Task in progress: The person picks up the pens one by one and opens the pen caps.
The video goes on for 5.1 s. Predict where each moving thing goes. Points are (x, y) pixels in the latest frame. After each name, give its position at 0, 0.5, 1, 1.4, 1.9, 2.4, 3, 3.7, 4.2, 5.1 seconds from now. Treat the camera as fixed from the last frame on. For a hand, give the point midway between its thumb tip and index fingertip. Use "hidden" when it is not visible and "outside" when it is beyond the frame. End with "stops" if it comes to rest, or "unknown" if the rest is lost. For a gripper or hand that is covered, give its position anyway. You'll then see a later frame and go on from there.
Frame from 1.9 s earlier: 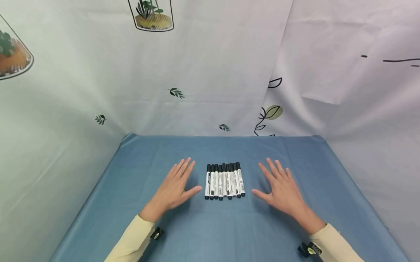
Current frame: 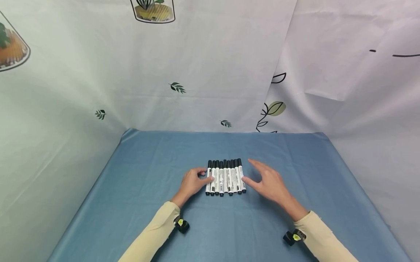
white marker pen: (209, 178) (209, 178) (206, 178) (206, 177) (204, 170) (211, 171) (213, 178) (216, 190) (217, 194) (217, 198)
black marker cap: (209, 164) (209, 164) (207, 163) (209, 163) (209, 154) (221, 159) (226, 170) (233, 185) (235, 191) (236, 195)
left hand: (207, 176) (207, 177) (203, 176) (203, 178) (200, 171) (206, 174) (208, 184) (212, 194) (213, 199) (214, 203)

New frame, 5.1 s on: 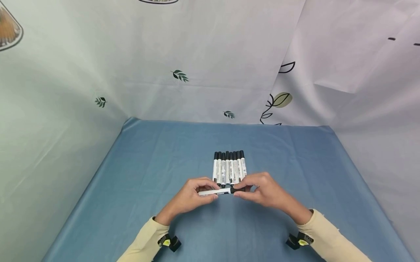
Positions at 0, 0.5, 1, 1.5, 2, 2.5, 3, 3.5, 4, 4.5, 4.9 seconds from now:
white marker pen: (219, 191) (219, 190) (220, 190) (213, 187) (212, 185) (202, 178) (182, 163) (160, 147) (143, 142) (147, 147) (154, 147)
black marker cap: (239, 189) (239, 188) (239, 189) (249, 178) (253, 173) (261, 167) (266, 170) (268, 172) (268, 174) stops
left hand: (216, 196) (217, 195) (217, 196) (210, 191) (208, 190) (199, 181) (178, 166) (154, 152) (137, 144) (141, 146) (148, 147)
right hand: (232, 195) (233, 193) (234, 194) (245, 183) (249, 177) (256, 171) (264, 173) (264, 176) (264, 178) stops

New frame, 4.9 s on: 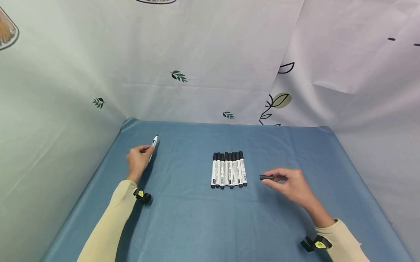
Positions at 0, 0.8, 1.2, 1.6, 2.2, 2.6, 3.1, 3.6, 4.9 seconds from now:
black marker cap: (266, 177) (266, 177) (266, 178) (266, 177) (267, 171) (268, 170) (271, 165) (283, 148) (297, 144)
left hand: (147, 148) (150, 152) (150, 153) (148, 151) (154, 145) (171, 159) (180, 177) (181, 181) (181, 183)
right hand: (263, 181) (262, 182) (263, 182) (263, 182) (264, 174) (266, 173) (269, 167) (283, 149) (299, 145)

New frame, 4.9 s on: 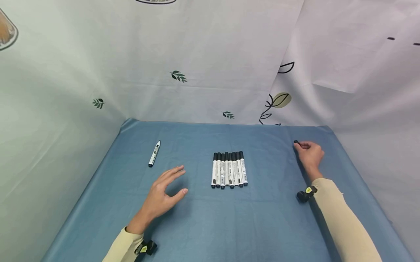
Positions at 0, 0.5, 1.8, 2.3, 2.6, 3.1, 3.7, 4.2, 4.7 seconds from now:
left hand: (181, 183) (182, 183) (183, 176) (188, 174) (194, 169) (210, 167) (213, 171) stops
right hand: (299, 144) (297, 148) (287, 148) (269, 165) (261, 175) (256, 180) (250, 184) stops

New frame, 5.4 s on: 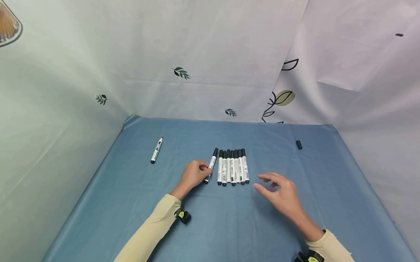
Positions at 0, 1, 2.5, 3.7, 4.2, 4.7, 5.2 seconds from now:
white marker pen: (211, 166) (219, 176) (221, 190) (221, 193) (221, 194) (222, 194) (217, 189)
black marker cap: (215, 152) (235, 172) (241, 189) (240, 191) (240, 192) (241, 193) (252, 185)
left hand: (207, 171) (212, 181) (216, 194) (218, 198) (218, 199) (217, 200) (215, 194)
right hand: (255, 183) (251, 176) (234, 192) (234, 195) (233, 197) (236, 197) (246, 189)

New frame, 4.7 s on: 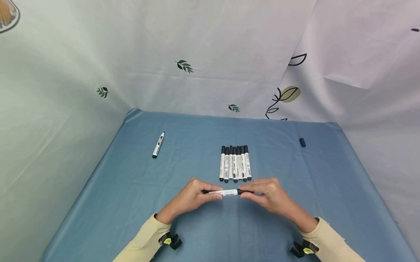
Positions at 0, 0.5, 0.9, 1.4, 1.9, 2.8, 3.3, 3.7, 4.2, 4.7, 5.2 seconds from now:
white marker pen: (225, 192) (220, 186) (211, 180) (195, 159) (167, 147) (148, 141) (153, 143) stops
black marker cap: (245, 191) (256, 183) (260, 180) (265, 180) (267, 180) stops
left hand: (220, 198) (218, 191) (209, 184) (189, 164) (162, 150) (142, 139) (147, 142) (149, 143) (149, 144) (149, 144) (145, 141)
right hand: (239, 195) (249, 187) (254, 184) (259, 182) (261, 183) (262, 185) (262, 186) (262, 187) (261, 187) (262, 187) (262, 183)

